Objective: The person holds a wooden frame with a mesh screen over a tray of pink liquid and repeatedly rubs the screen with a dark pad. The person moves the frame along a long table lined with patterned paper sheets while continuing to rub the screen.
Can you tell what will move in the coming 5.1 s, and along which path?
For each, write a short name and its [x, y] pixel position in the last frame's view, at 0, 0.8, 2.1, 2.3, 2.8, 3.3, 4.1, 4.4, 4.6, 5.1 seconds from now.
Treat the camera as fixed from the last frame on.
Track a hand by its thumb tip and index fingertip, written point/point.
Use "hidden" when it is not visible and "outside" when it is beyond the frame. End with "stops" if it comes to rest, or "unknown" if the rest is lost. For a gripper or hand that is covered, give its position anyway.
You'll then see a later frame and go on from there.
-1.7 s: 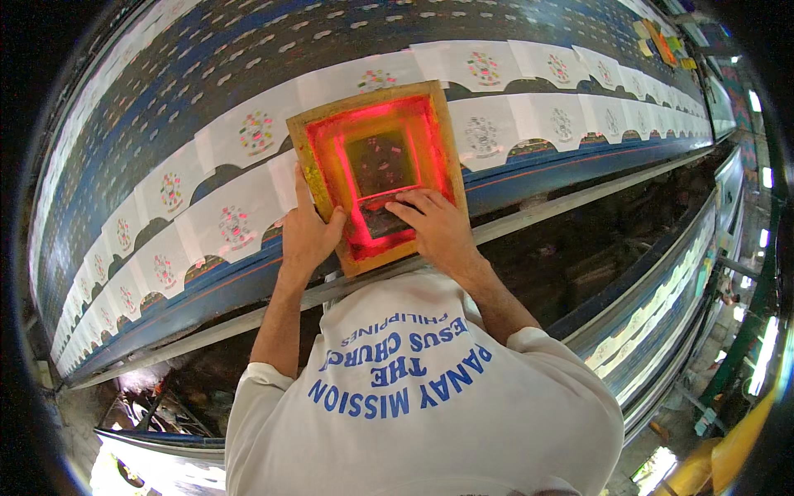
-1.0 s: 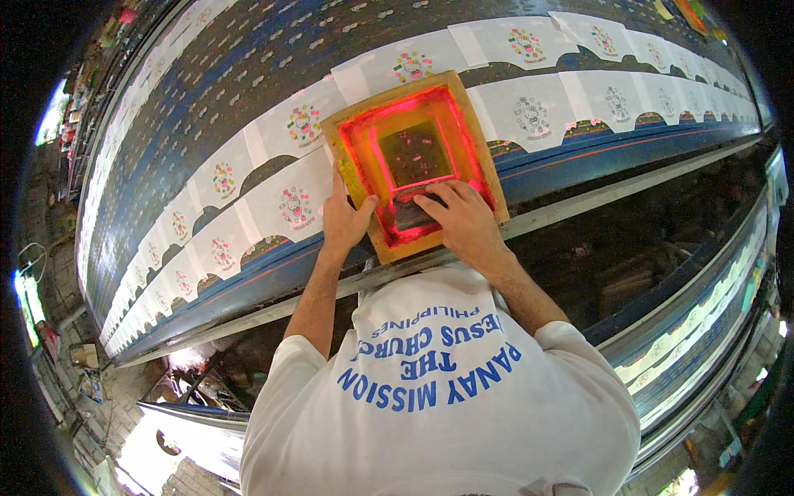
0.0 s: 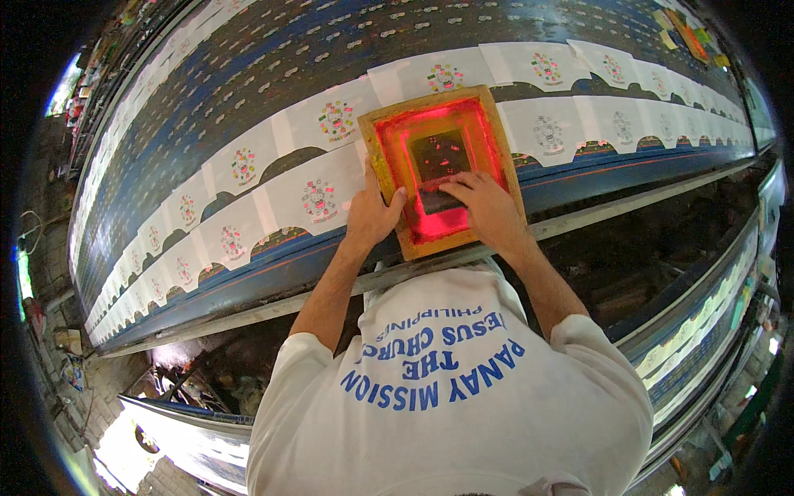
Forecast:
wooden screen printing frame: [442, 169] [443, 170] [528, 149] [527, 147] [535, 147] [540, 148] [572, 136] [603, 137] [601, 137] [596, 138]
dark squeegee pad: [445, 193] [456, 205] [555, 185] [551, 161] [552, 177] [544, 126] [590, 175] [623, 167] [624, 166] [619, 127]
left hand: [402, 191]/[362, 155] [403, 195]/[363, 156] [495, 169]/[464, 127] [494, 169]/[464, 127] [503, 167]/[467, 126] [509, 166]/[470, 126] [542, 157]/[512, 111] [583, 152]/[556, 113] stops
right hand: [468, 204]/[445, 186] [479, 215]/[458, 194] [569, 197]/[557, 175] [565, 166]/[552, 151] [567, 187]/[552, 166] [558, 133]/[543, 116] [602, 191]/[594, 164] [631, 182]/[626, 161] [632, 180]/[626, 161] [628, 136]/[620, 118]

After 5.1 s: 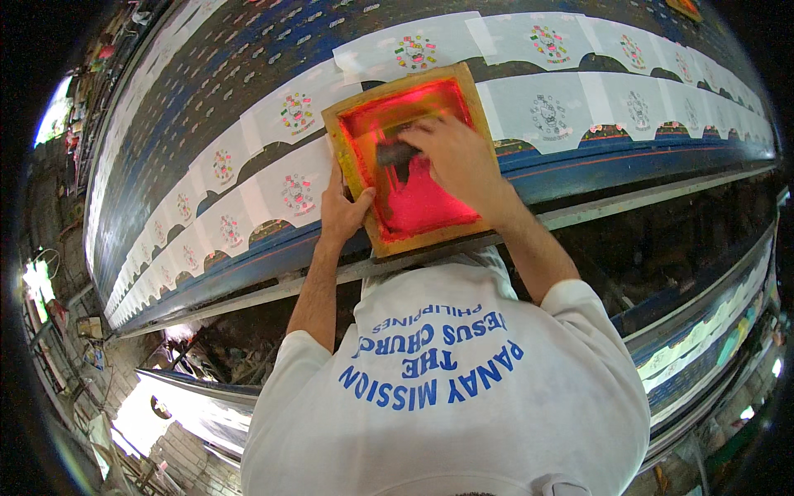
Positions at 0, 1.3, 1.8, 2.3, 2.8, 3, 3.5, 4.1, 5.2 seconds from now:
wooden screen printing frame: [413, 159] [425, 163] [513, 130] [530, 129] [531, 130] [537, 129] [539, 130] [540, 129] [610, 117]
dark squeegee pad: [406, 150] [429, 197] [525, 173] [549, 173] [534, 92] [549, 135] [542, 97] [553, 164] [634, 156]
left hand: [370, 188]/[336, 150] [383, 186]/[343, 148] [466, 157]/[424, 106] [489, 152]/[452, 105] [494, 149]/[455, 104] [501, 150]/[458, 105] [503, 149]/[457, 109] [500, 153]/[453, 108] [583, 135]/[560, 85]
right hand: [432, 156]/[407, 135] [458, 210]/[432, 187] [542, 193]/[529, 161] [566, 190]/[553, 162] [556, 109]/[538, 86] [568, 151]/[550, 127] [556, 112]/[542, 90] [576, 183]/[557, 155] [642, 175]/[637, 147]

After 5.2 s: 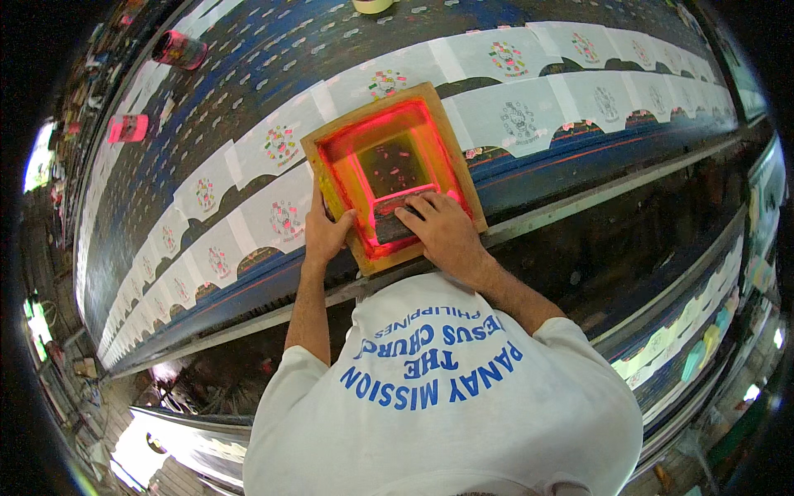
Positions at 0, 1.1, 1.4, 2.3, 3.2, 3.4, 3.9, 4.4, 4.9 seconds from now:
wooden screen printing frame: [393, 175] [404, 176] [405, 174] [461, 144] [497, 137] [495, 137] [502, 139] [511, 139] [522, 129]
dark squeegee pad: [401, 221] [399, 164] [395, 152] [475, 184] [520, 153] [493, 104] [523, 172] [524, 153] [542, 165]
left hand: [350, 211]/[316, 170] [367, 206]/[324, 167] [370, 207]/[327, 167] [418, 180]/[373, 132] [461, 166]/[425, 122] [462, 165]/[427, 121] [466, 168]/[426, 123] [477, 164]/[431, 120] [491, 158]/[446, 113]
right hand: [424, 236]/[400, 210] [417, 171]/[396, 158] [415, 159]/[392, 143] [501, 202]/[479, 173] [537, 161]/[518, 143] [516, 118]/[496, 96] [543, 174]/[521, 157] [549, 163]/[524, 144] [567, 174]/[546, 154]

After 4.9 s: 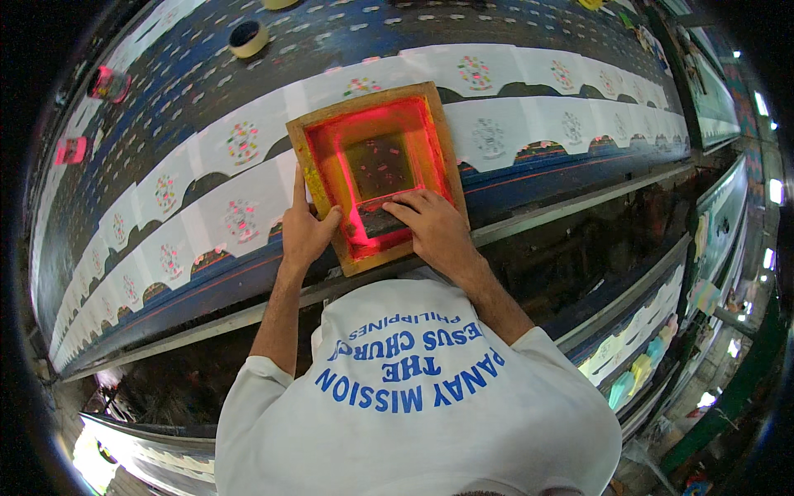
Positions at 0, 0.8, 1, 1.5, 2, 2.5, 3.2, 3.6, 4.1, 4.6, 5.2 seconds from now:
wooden screen printing frame: [378, 174] [469, 152] [466, 150] [466, 150] [475, 151] [477, 150] [501, 141] [554, 137] [551, 138] [549, 139] [561, 141]
dark squeegee pad: [385, 217] [486, 191] [484, 191] [486, 167] [489, 179] [481, 127] [520, 177] [572, 166] [571, 170] [559, 109] [567, 118]
left hand: [339, 208]/[298, 163] [433, 174]/[401, 130] [429, 173]/[398, 130] [426, 171]/[397, 128] [438, 172]/[407, 127] [444, 170]/[404, 128] [466, 166]/[432, 117] [529, 154]/[503, 109] [530, 152]/[505, 111] [529, 152]/[501, 110] [536, 154]/[508, 110]
right hand: [417, 225]/[390, 204] [504, 201]/[489, 182] [502, 200]/[487, 180] [496, 173]/[483, 158] [506, 186]/[489, 171] [490, 136]/[480, 119] [540, 187]/[523, 168] [583, 178]/[573, 160] [580, 181]/[572, 163] [568, 120]/[560, 104] [575, 129]/[567, 115]

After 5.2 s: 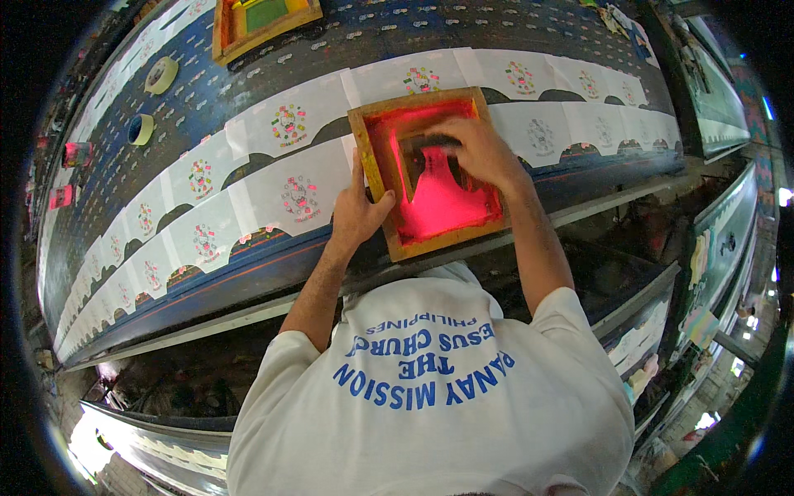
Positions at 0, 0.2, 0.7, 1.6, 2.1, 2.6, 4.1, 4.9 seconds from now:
wooden screen printing frame: [429, 171] [428, 172] [428, 169] [519, 146] [514, 145] [523, 147] [581, 137] [572, 137]
dark squeegee pad: [429, 141] [429, 144] [440, 207] [539, 183] [523, 113] [537, 175] [601, 166] [595, 116]
left hand: [389, 195]/[350, 149] [391, 195]/[351, 150] [387, 196]/[348, 150] [488, 165]/[460, 119] [488, 164]/[458, 119] [494, 164]/[460, 119] [560, 152]/[536, 109] [554, 150]/[537, 111]
right hand: [442, 154]/[429, 137] [445, 153]/[432, 136] [465, 220]/[445, 196] [552, 195]/[541, 174] [537, 124]/[526, 108] [552, 178]/[539, 165] [610, 177]/[604, 159] [601, 125]/[595, 111]

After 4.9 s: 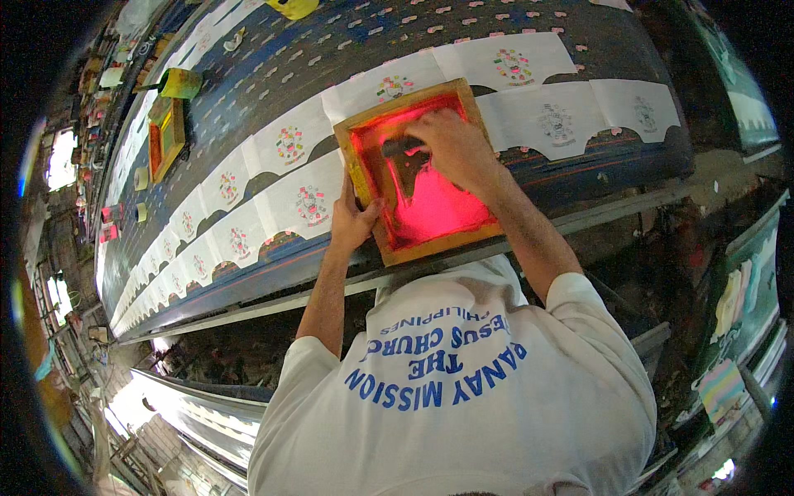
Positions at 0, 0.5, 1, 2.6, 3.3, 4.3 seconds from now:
wooden screen printing frame: [421, 170] [429, 172] [429, 173] [535, 141] [539, 137] [552, 139]
dark squeegee pad: [409, 143] [438, 210] [431, 179] [557, 182] [549, 133] [563, 168]
left hand: [378, 199]/[345, 161] [390, 199]/[352, 158] [394, 199]/[355, 158] [499, 167]/[462, 122] [500, 161]/[466, 119] [516, 158]/[472, 119]
right hand: [429, 151]/[411, 133] [460, 214]/[441, 197] [453, 182]/[433, 165] [572, 196]/[560, 171] [565, 145]/[548, 125] [585, 182]/[565, 158]

